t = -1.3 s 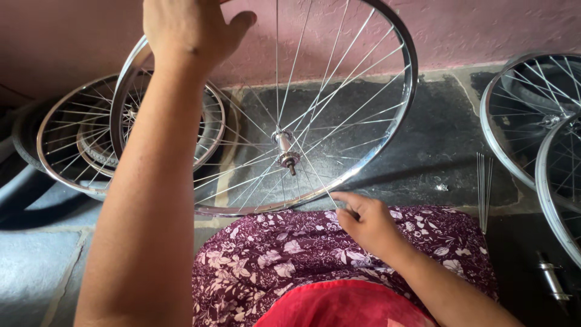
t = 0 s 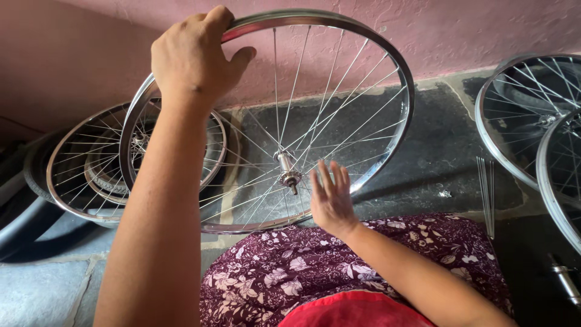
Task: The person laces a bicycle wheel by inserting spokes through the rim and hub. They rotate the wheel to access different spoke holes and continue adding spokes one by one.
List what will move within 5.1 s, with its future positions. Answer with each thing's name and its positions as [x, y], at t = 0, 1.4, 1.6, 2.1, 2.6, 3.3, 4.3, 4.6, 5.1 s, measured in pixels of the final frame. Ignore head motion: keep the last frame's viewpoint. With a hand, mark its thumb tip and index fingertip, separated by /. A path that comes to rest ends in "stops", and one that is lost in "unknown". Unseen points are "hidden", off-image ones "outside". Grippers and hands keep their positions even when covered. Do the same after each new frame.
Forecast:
partly laced silver bicycle wheel: [282, 156] [301, 149] [301, 148] [292, 148] stops
thin metal spoke: hidden hidden hidden hidden [502, 220] [357, 258] [333, 216] [317, 189] hidden
left hand: [251, 52]/[224, 32] [299, 35]/[282, 14] [298, 33]/[279, 11] [282, 37]/[262, 18] [282, 36]/[262, 16] [287, 38]/[271, 17] [285, 39]/[267, 19] [286, 38]/[269, 18] [277, 38]/[261, 16]
right hand: [314, 191]/[311, 171] [484, 243]/[494, 243] [486, 239]/[491, 244] [481, 224]/[490, 232] [511, 230]/[518, 238] [388, 315]/[392, 307] [360, 259]/[365, 256] [337, 218]/[334, 208] [442, 212]/[447, 195]

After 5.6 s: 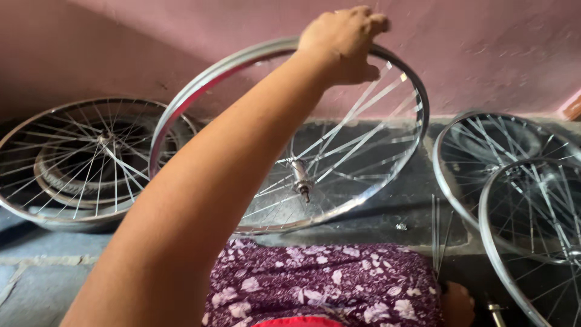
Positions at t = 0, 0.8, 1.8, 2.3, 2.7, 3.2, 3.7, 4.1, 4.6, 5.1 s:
partly laced silver bicycle wheel: [297, 163] [304, 165] [282, 161] [281, 156] [278, 151] [276, 149] [278, 150] stops
thin metal spoke: hidden hidden [471, 269] [373, 217] [353, 202] [336, 195] [331, 191] [318, 186] [303, 188] [282, 153]
left hand: [368, 68]/[377, 26] [222, 92]/[210, 85] [263, 77]/[237, 49] [266, 72]/[240, 43] [257, 63]/[230, 45] [254, 62]/[226, 46] [260, 64]/[230, 46] [264, 68]/[236, 46] [270, 69]/[242, 43] [271, 71]/[241, 47]
right hand: [433, 278]/[446, 273] [436, 274]/[444, 280] [467, 271]/[468, 266] [426, 254]/[438, 245] [397, 234]/[410, 226] [376, 229]/[388, 222] [375, 225]/[386, 218] [351, 218]/[359, 213] [318, 251]/[324, 235] [306, 210]/[306, 192]

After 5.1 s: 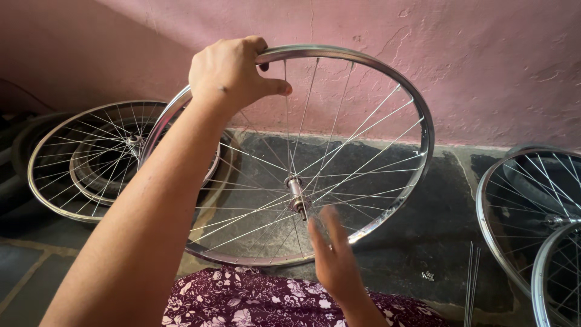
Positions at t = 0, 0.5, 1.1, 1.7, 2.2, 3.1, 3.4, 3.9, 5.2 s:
partly laced silver bicycle wheel: [292, 182] [291, 182] [280, 190] [285, 196] [287, 196] [271, 195] [274, 200] [279, 202] [290, 178]
thin metal spoke: hidden hidden hidden [471, 287] [496, 318] [319, 298] [308, 284] [308, 261] hidden
left hand: [288, 94]/[259, 67] [284, 95]/[255, 68] [245, 107]/[218, 80] [247, 112]/[224, 85] [257, 108]/[235, 74] [262, 107]/[227, 78] [273, 111]/[242, 79] [288, 115]/[256, 80] [301, 89]/[274, 64]
right hand: [315, 246]/[316, 228] [317, 237]/[327, 209] [467, 326]/[483, 323] outside outside outside outside outside [470, 325]/[475, 319]

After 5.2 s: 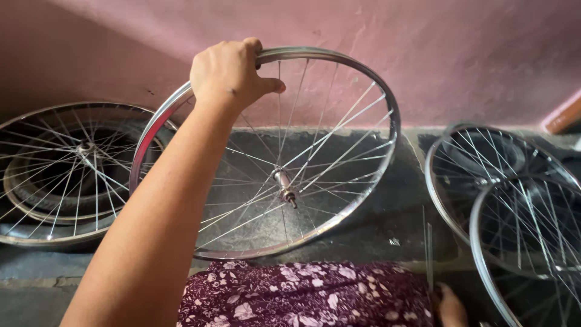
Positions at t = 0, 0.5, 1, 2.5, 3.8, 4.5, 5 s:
partly laced silver bicycle wheel: [279, 174] [295, 168] [299, 170] [296, 168] [296, 169] [314, 175] [332, 173]
thin metal spoke: hidden hidden [438, 266] [309, 219] [303, 198] hidden hidden
left hand: [283, 89]/[254, 65] [309, 93]/[280, 70] [317, 90]/[291, 65] [320, 90]/[295, 61] [323, 94]/[298, 64] [344, 110]/[330, 51] [214, 183]/[213, 189]
right hand: [430, 276]/[433, 271] [418, 289]/[427, 295] [442, 282]/[448, 286] [326, 280]/[321, 261] [317, 248]/[311, 226] [323, 210]/[315, 189] [327, 210]/[344, 185]

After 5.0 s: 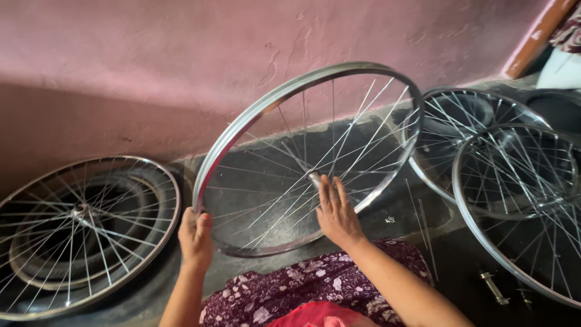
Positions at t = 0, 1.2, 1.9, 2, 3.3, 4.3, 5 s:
partly laced silver bicycle wheel: [311, 174] [261, 191] [261, 188] [262, 186] [258, 188] stops
thin metal spoke: hidden hidden hidden hidden [319, 243] [296, 225] [264, 193]
left hand: [205, 213]/[206, 218] [236, 140]/[199, 111] [230, 140]/[206, 104] [232, 137]/[209, 97] stops
right hand: [316, 209]/[324, 183] [294, 222]/[283, 200] [436, 273]/[453, 270] [434, 279]/[451, 278] [371, 290]/[377, 284] [332, 266]/[336, 261] [303, 239]/[297, 219]

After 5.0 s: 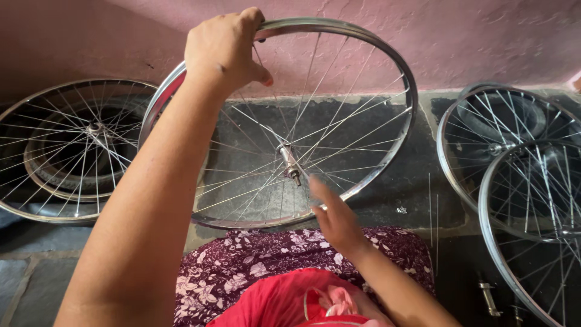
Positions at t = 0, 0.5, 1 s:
thin metal spoke: [289, 154] [279, 132] hidden
right hand: [318, 210]/[318, 189] [427, 226]/[440, 215] [430, 253]/[436, 255]

